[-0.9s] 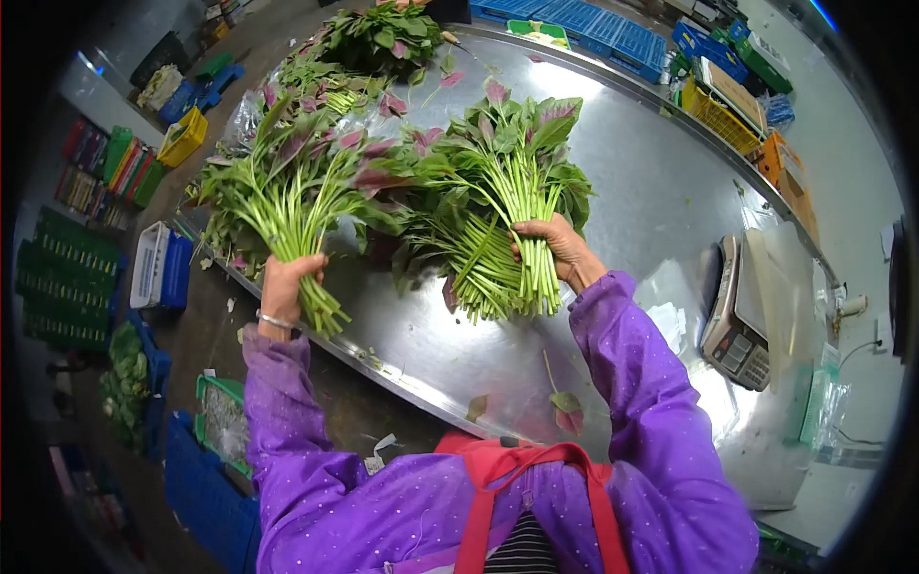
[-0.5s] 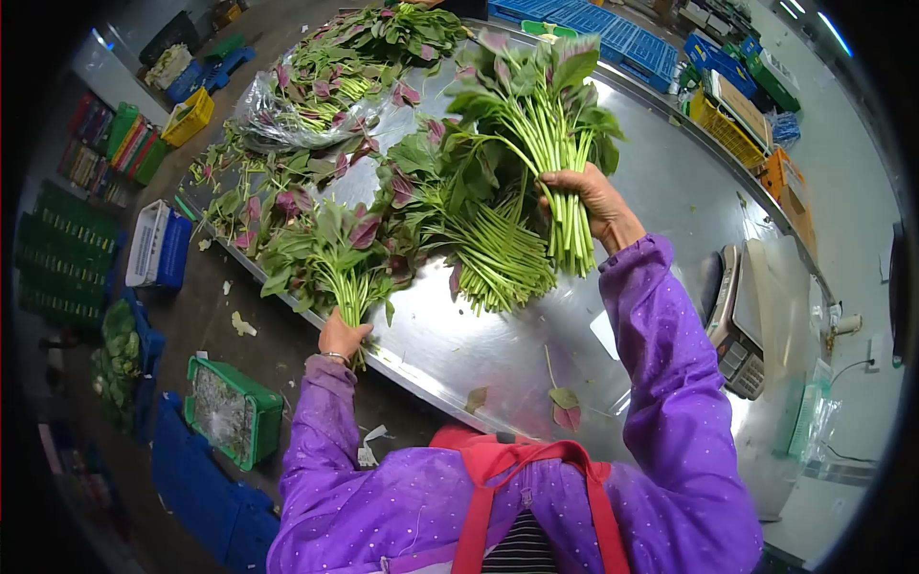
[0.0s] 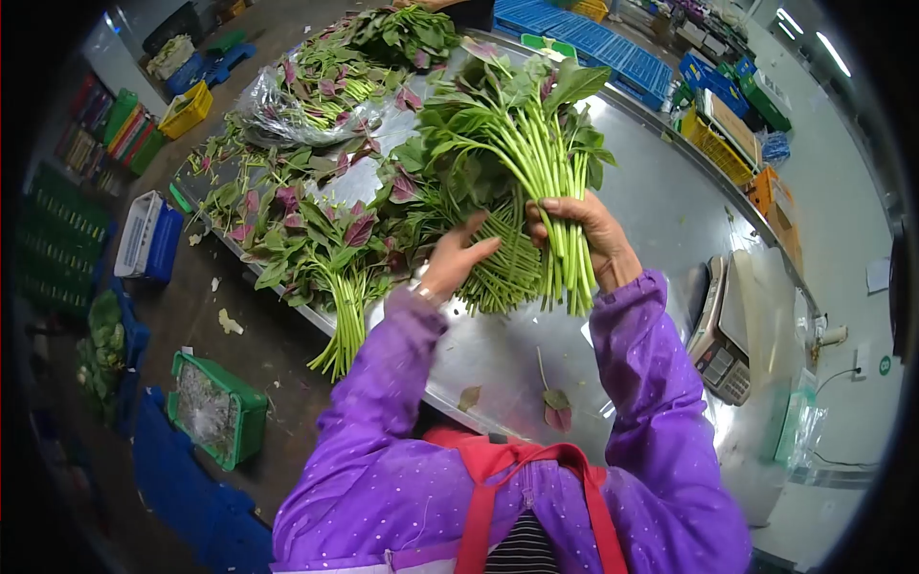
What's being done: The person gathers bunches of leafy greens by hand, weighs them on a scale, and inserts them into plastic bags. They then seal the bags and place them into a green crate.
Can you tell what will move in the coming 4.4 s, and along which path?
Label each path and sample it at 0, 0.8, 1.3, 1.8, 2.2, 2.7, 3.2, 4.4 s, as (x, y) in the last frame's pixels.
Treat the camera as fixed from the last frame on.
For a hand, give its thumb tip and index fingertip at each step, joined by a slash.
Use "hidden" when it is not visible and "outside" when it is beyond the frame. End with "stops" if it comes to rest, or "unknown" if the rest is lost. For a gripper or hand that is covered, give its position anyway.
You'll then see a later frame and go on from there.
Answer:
large bunch of amaranth greens: (534, 155) (476, 298) (475, 332) (478, 345) (481, 301) (526, 314) (633, 379) (675, 334)
left hand: (492, 240)/(486, 218) (501, 376)/(505, 361) (492, 404)/(498, 393) (499, 425)/(509, 409) (491, 365)/(523, 357) (507, 356)/(531, 348) (599, 293)/(626, 290) (525, 246)/(560, 240)
right hand: (549, 203)/(536, 197) (495, 414)/(502, 373) (501, 427)/(485, 420) (489, 449)/(472, 425) (506, 427)/(497, 418) (608, 418)/(607, 395) (725, 392)/(726, 375) (731, 396)/(732, 378)

